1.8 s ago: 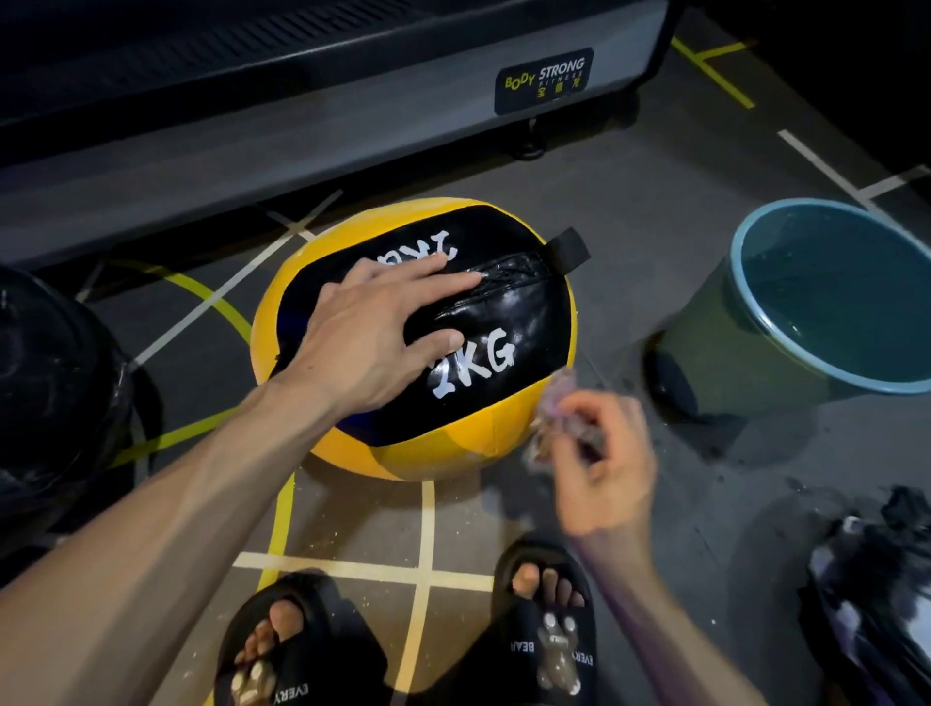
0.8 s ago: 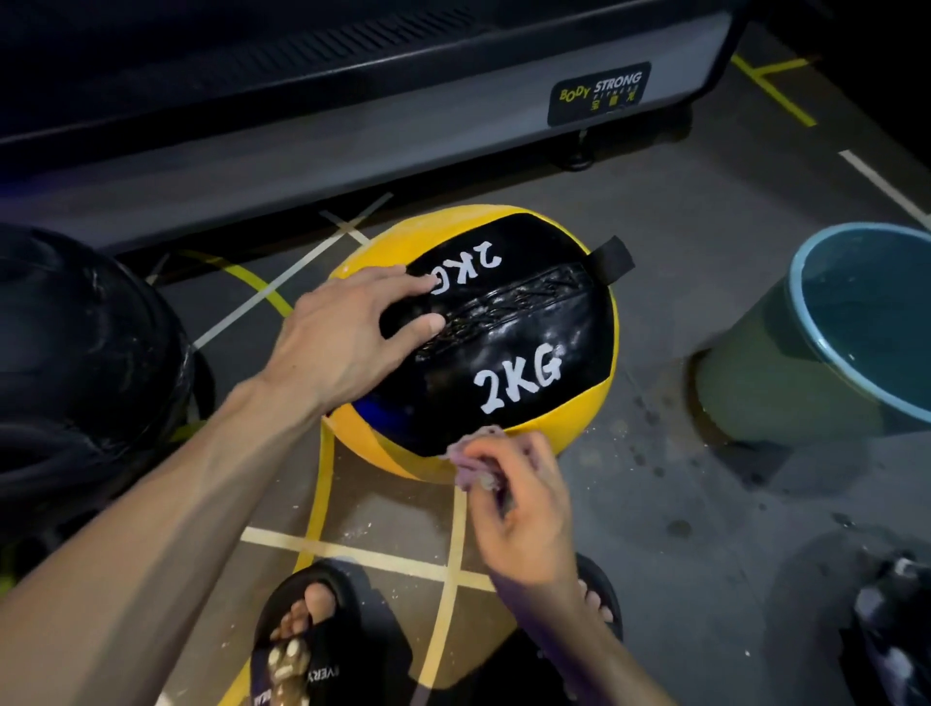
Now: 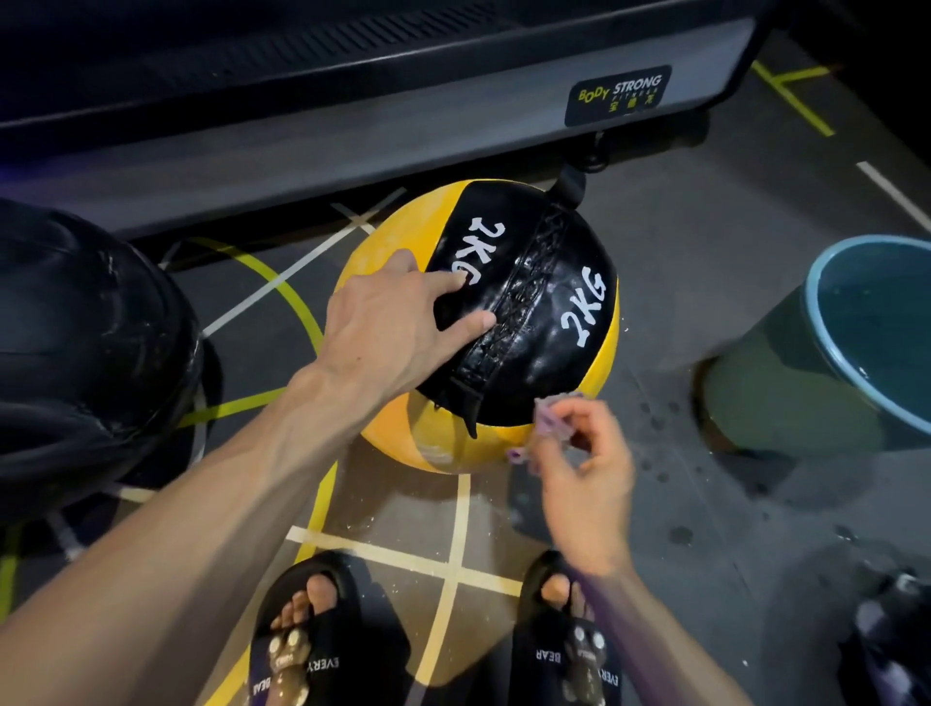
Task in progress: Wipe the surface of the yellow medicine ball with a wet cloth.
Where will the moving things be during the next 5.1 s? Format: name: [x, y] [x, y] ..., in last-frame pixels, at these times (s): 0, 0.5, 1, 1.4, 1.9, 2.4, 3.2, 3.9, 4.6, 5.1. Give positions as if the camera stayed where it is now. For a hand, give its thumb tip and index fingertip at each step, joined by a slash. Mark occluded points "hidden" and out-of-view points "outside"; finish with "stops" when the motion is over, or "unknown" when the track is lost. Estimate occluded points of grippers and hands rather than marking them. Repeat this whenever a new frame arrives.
yellow and black 2 kg medicine ball: [477, 326] [474, 323] [468, 319] [473, 311] [473, 311] [480, 316] [483, 318] [483, 335] [482, 338] [480, 405]
small purple cloth: [548, 425] [552, 418] [476, 417] [452, 406] [467, 415] [365, 352] [405, 400] [392, 295] [426, 375] [406, 294]
left hand: [490, 309]/[453, 266] [500, 305]/[462, 262] [489, 294]/[454, 254] [375, 334]/[382, 305] [462, 433]/[469, 402] [347, 356]/[352, 334] [373, 381]/[391, 367] [355, 268]/[377, 258] [412, 345]/[436, 349] [378, 269]/[403, 258]
right hand: [543, 424]/[545, 414] [540, 425]/[551, 400] [454, 442]/[471, 398] [457, 452]/[461, 385] [488, 405]/[485, 406] [500, 383]/[520, 399] [507, 405]/[510, 417] [592, 389]/[600, 402] [570, 399]/[578, 409] [581, 465]/[584, 467]

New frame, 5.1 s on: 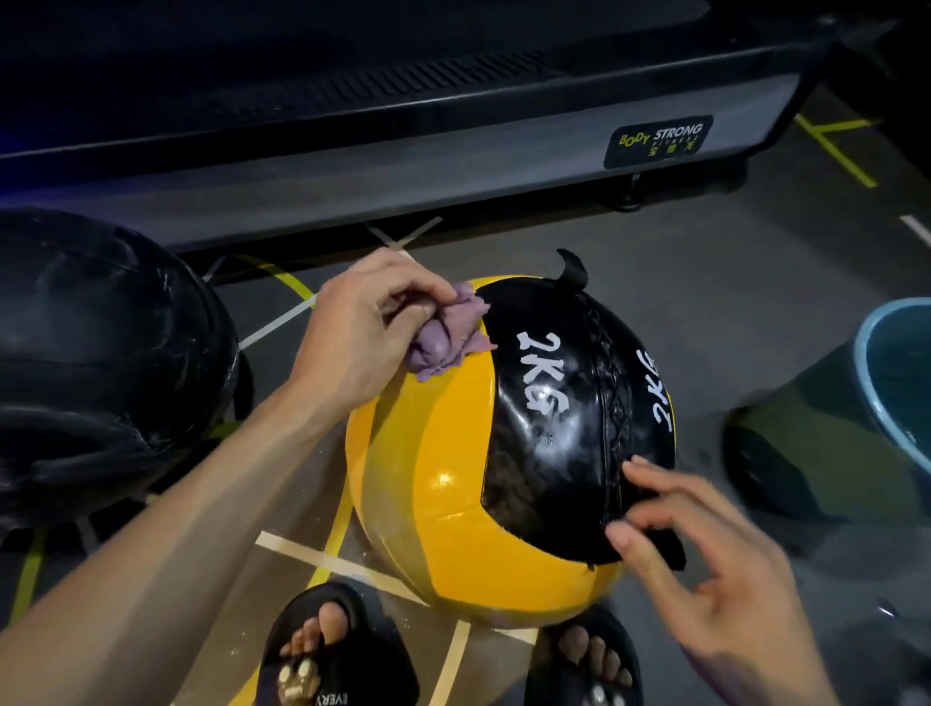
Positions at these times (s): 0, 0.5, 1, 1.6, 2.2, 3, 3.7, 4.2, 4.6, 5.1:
yellow and black 2 kg medicine ball: [512, 448] [508, 451] [508, 451] [497, 454] [468, 444] [464, 480] [468, 496] [473, 504] [473, 506] [483, 506]
small purple cloth: [448, 333] [512, 362] [566, 345] [507, 293] [432, 364] [589, 403] [643, 409] [641, 395] [550, 366] [529, 358]
left hand: [423, 308]/[449, 299] [499, 348]/[502, 327] [502, 450]/[505, 415] [526, 585]/[548, 486] [425, 534]/[466, 464] [458, 538]/[450, 405] [466, 581]/[460, 434] [480, 602]/[470, 453] [481, 607]/[475, 460] [509, 600]/[505, 458]
right hand: [621, 527]/[622, 528] [547, 359]/[610, 302] [576, 344]/[586, 326] [546, 290]/[503, 286] [471, 380]/[425, 369] [603, 414]/[587, 387] [663, 422]/[643, 391] [664, 407]/[628, 377] [583, 380]/[535, 362] [563, 378]/[512, 359]

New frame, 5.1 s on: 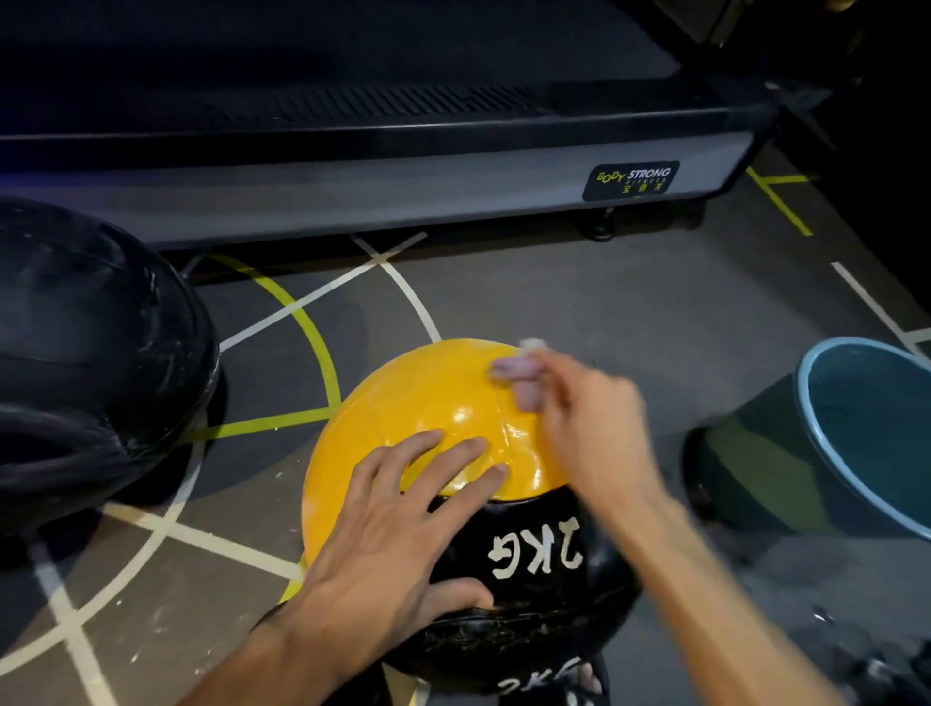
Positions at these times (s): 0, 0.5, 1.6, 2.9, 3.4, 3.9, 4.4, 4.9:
yellow and black 2 kg medicine ball: [473, 514] [472, 512] [491, 503] [483, 498] [486, 497] [480, 504] [486, 511] [428, 525]
small purple cloth: [521, 374] [491, 362] [470, 330] [308, 452] [322, 496] [561, 371] [635, 422] [525, 392]
left hand: [498, 603]/[495, 467] [495, 594]/[494, 463] [514, 551]/[533, 442] [442, 524]/[447, 467] [438, 530]/[446, 474] [421, 533]/[422, 473] [474, 515]/[459, 384] [419, 652]/[429, 415]
right hand: [551, 394]/[505, 375] [520, 365]/[478, 354] [482, 327]/[474, 334] [317, 457]/[312, 456] [317, 480]/[305, 489] [577, 376]/[557, 357] [652, 432]/[630, 405] [550, 393]/[525, 368]

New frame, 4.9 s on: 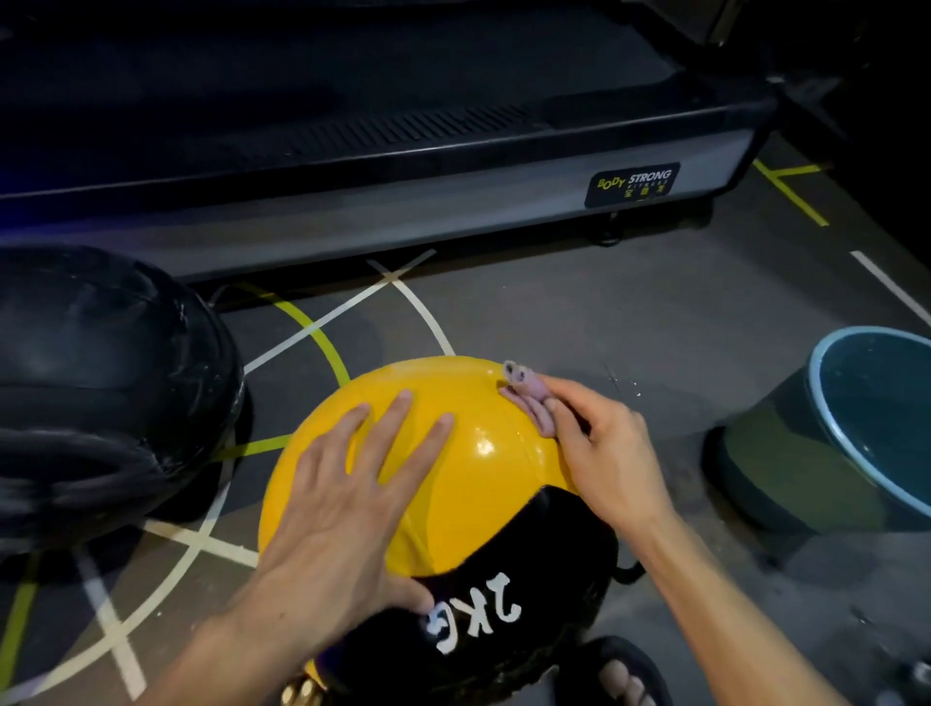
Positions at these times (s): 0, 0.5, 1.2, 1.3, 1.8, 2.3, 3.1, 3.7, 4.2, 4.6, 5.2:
yellow and black 2 kg medicine ball: [439, 527] [455, 532] [463, 521] [464, 520] [467, 529] [465, 526] [480, 517] [476, 531] [472, 528] [464, 540] [461, 534]
small purple cloth: [528, 396] [503, 377] [578, 381] [585, 387] [544, 366] [548, 367] [521, 351] [371, 405] [396, 374] [338, 437] [419, 368]
left hand: [435, 650]/[436, 421] [469, 654]/[478, 448] [475, 598]/[512, 431] [475, 597]/[480, 424] [486, 621]/[478, 461] [481, 614]/[475, 462] [490, 590]/[477, 438] [487, 588]/[472, 441] [482, 596]/[429, 454] [472, 587]/[420, 452] [463, 587]/[410, 451]
right hand: [553, 396]/[527, 372] [533, 371]/[508, 356] [597, 385]/[574, 382] [603, 392]/[583, 389] [559, 367]/[545, 376] [561, 375]/[546, 390] [536, 355]/[527, 359] [373, 385]/[365, 393] [407, 355]/[394, 365] [326, 424]/[326, 428] [427, 354]/[415, 362]

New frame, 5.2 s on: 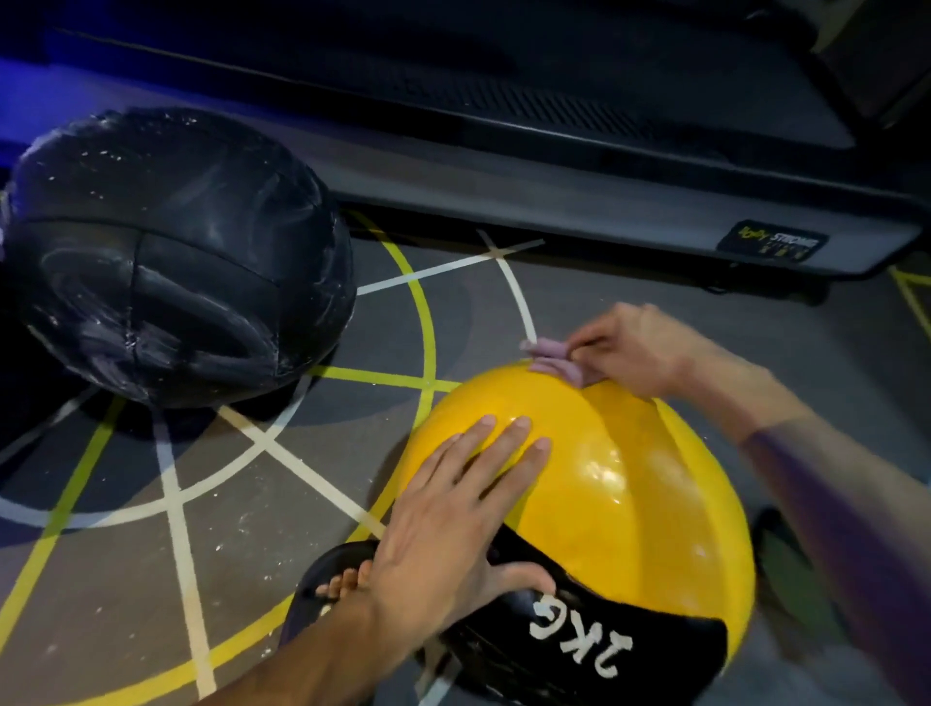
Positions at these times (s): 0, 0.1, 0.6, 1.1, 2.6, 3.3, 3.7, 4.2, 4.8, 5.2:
yellow and black 2 kg medicine ball: [575, 536] [568, 534] [581, 504] [590, 484] [635, 421] [630, 405] [656, 398] [653, 405] [672, 413] [688, 388]
small purple cloth: [557, 361] [610, 380] [745, 501] [716, 457] [738, 486] [746, 415] [726, 415] [687, 354] [740, 376] [662, 433]
left hand: [562, 585]/[540, 439] [556, 581]/[530, 432] [547, 502]/[526, 367] [563, 448]/[539, 339] [733, 429]/[732, 360] [700, 395]/[712, 346] [667, 366]/[657, 322] [633, 380]/[629, 331] [633, 382]/[606, 346] [677, 337]/[641, 301]
right hand: [573, 351]/[553, 354] [629, 377]/[609, 372] [749, 509]/[742, 482] [733, 472]/[726, 439] [751, 501]/[758, 468] [757, 440]/[766, 403] [731, 436]/[746, 395] [688, 362]/[660, 339] [770, 383]/[764, 354] [692, 462]/[676, 424]

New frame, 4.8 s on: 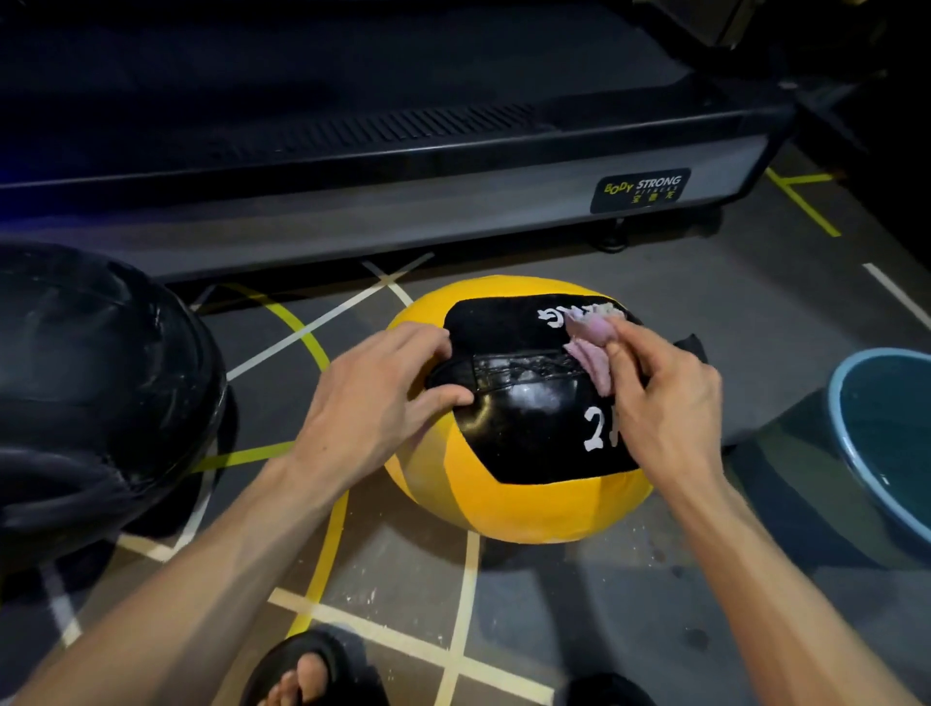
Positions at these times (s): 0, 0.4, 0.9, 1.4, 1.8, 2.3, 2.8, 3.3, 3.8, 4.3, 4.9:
yellow and black 2 kg medicine ball: [527, 408] [544, 373] [543, 345] [546, 332] [536, 330] [516, 323] [498, 319] [476, 317] [482, 328] [458, 342] [443, 362]
small purple cloth: [592, 344] [525, 431] [643, 324] [553, 324] [540, 374] [610, 386] [589, 384] [491, 400] [534, 322] [497, 370] [527, 371]
left hand: [475, 389]/[445, 359] [513, 326]/[474, 299] [535, 306]/[496, 278] [544, 280]/[492, 271] [526, 283]/[475, 278] [484, 273]/[443, 276] [434, 282]/[406, 289] [453, 298]/[439, 229] [446, 343]/[428, 257] [404, 394]/[383, 310] [371, 392]/[365, 316]
right hand: [619, 342]/[605, 315] [559, 452]/[539, 415] [662, 332]/[657, 307] [566, 328]/[561, 320] [561, 378]/[545, 380] [634, 397]/[625, 393] [600, 391]/[591, 378] [496, 427]/[482, 409] [558, 335]/[545, 318] [500, 406]/[485, 392] [523, 389]/[516, 371]

